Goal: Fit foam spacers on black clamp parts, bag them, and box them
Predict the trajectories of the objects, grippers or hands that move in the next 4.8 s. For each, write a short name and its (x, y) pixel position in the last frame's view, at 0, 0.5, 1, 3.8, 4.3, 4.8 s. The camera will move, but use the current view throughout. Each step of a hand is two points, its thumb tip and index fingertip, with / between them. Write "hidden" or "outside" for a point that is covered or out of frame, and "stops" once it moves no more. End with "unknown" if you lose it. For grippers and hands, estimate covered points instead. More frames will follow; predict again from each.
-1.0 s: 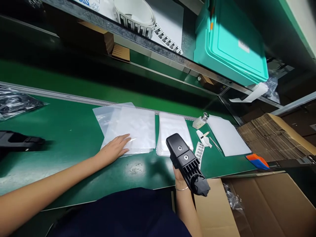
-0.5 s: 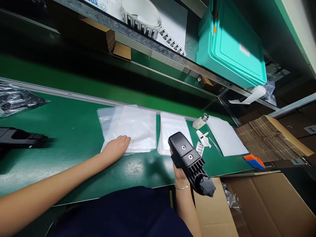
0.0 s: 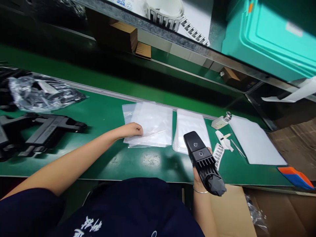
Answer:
black plastic clamp: hidden (164, 158) (154, 148) hidden hidden hidden
black plastic clamp: (51, 130) (51, 130) (51, 130) hidden (59, 133) (121, 125)
clear plastic bag: (147, 130) (145, 146) (153, 153) hidden hidden hidden
left hand: (142, 135)/(140, 137) (154, 145)/(154, 147) (190, 177)/(198, 177) (168, 163)/(175, 155) (80, 125)/(70, 119) (128, 128)/(134, 120)

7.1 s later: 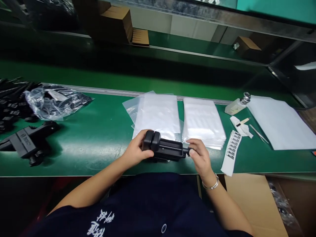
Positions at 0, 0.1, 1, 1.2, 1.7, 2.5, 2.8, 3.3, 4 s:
black plastic clamp: (164, 147) (165, 151) (169, 143) (171, 140) (171, 140) (166, 135) (181, 147) (175, 150) (170, 143)
left hand: (155, 154)/(155, 133) (158, 163)/(159, 145) (155, 134)/(160, 130) (156, 135)/(161, 128) (158, 135)/(161, 129) (149, 124)/(158, 125) (171, 154)/(175, 125) (170, 136)/(172, 127) (152, 133)/(164, 136)
right hand: (189, 149)/(185, 142) (187, 145)/(182, 140) (190, 143)/(188, 141) (191, 141)/(187, 140) (189, 139)/(187, 139) (183, 147)/(185, 131) (189, 137)/(178, 137) unknown

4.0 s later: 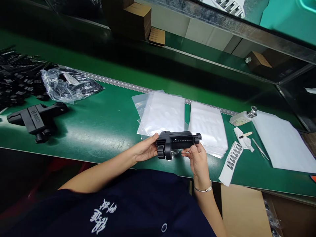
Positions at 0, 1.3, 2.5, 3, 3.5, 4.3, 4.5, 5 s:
black plastic clamp: (175, 143) (177, 144) (177, 141) (170, 143) stops
white strip of labels: (231, 163) (226, 172) (235, 166) stops
left hand: (160, 131)/(169, 136) (217, 169)/(214, 164) (193, 155)/(200, 143) (165, 142)/(171, 133) (163, 145)/(169, 134) (163, 145)/(169, 134) (163, 145)/(169, 134) (164, 150)/(170, 147)
right hand: (191, 144)/(189, 142) (231, 191)/(233, 189) (237, 168)/(248, 163) (180, 142)/(179, 147) (175, 141)/(175, 146) (175, 141)/(175, 146) (175, 141)/(175, 146) (179, 141)/(178, 142)

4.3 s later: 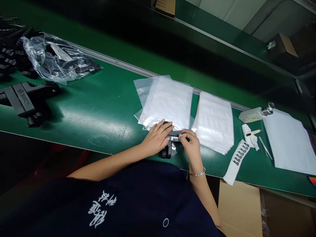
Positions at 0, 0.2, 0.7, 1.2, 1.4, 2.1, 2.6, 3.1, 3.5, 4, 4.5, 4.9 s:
black plastic clamp: (171, 138) (172, 138) (173, 138) (175, 139) (175, 139) (220, 154) (226, 152) (230, 172) (228, 174) (219, 177) (198, 144) (201, 163)
clear plastic bag: hidden hidden hidden hidden hidden (170, 138) (172, 141) (175, 136) (174, 139) (177, 144) (179, 141) (164, 153)
small label sticker: (174, 139) (175, 139) (177, 140) (175, 140) (176, 140) hidden hidden hidden hidden hidden (193, 140) (204, 155)
left hand: (167, 138)/(173, 127) (167, 138)/(173, 127) (168, 144)/(174, 141) (173, 147)/(175, 144) (169, 140)/(173, 133) (182, 159)/(186, 145) (167, 153)/(162, 147) (156, 139)/(166, 137) (170, 143)/(166, 142) (171, 142)/(170, 145) (178, 140)/(183, 135) (173, 135)/(177, 131)
right hand: (180, 135)/(180, 140) (180, 135)/(180, 141) (185, 136)/(183, 136) (184, 143)/(185, 132) (182, 143)/(184, 131) (227, 155)/(230, 149) (229, 153)/(231, 146) (231, 161)/(225, 146) (228, 160)/(215, 143) (219, 158)/(210, 146) (196, 152)/(199, 146) (213, 164)/(210, 155)

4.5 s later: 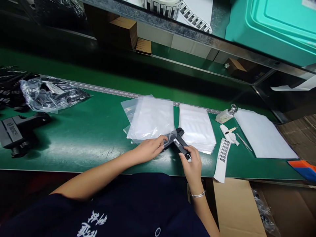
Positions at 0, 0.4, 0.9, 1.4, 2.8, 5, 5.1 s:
black plastic clamp: (178, 143) (182, 158) (170, 145) (157, 140) (252, 214) hidden hidden
black plastic clamp: (17, 132) (17, 132) (17, 132) (17, 132) hidden (83, 124) (98, 125)
clear plastic bag: (162, 144) (150, 156) (159, 147) (155, 144) (257, 215) hidden hidden
small label sticker: (177, 143) (188, 154) (168, 144) (157, 139) hidden hidden hidden
left hand: (163, 144)/(167, 140) (158, 141)/(162, 138) (164, 141)/(168, 137) (194, 164)/(203, 163) (184, 167)/(197, 154) (98, 123)/(111, 124) (111, 126)/(121, 125)
right hand: (181, 152)/(183, 147) (196, 160)/(193, 153) (175, 155)/(176, 149) (165, 149)/(163, 141) outside unknown

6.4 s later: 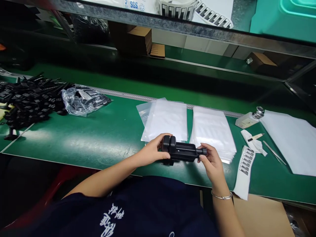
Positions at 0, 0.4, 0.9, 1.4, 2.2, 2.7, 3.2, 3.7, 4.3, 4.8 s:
black plastic clamp: (180, 151) (180, 152) (169, 153) (170, 152) (170, 146) (177, 143) (173, 144) (166, 129) (185, 146) (185, 154)
left hand: (172, 154)/(171, 136) (167, 159)/(176, 146) (163, 140)/(166, 135) (163, 149)/(160, 136) (162, 133)/(163, 133) (164, 136)/(167, 129) (161, 133)/(165, 129) (150, 116)/(159, 120) (177, 148)/(181, 126) (180, 141)/(183, 131)
right hand: (200, 154)/(200, 145) (198, 156)/(200, 149) (194, 166)/(191, 155) (194, 156)/(190, 149) (192, 152)/(189, 145) (199, 144)/(193, 142) (193, 146)/(191, 143) (166, 167)/(162, 156) (198, 145)/(191, 143) (192, 147)/(182, 148)

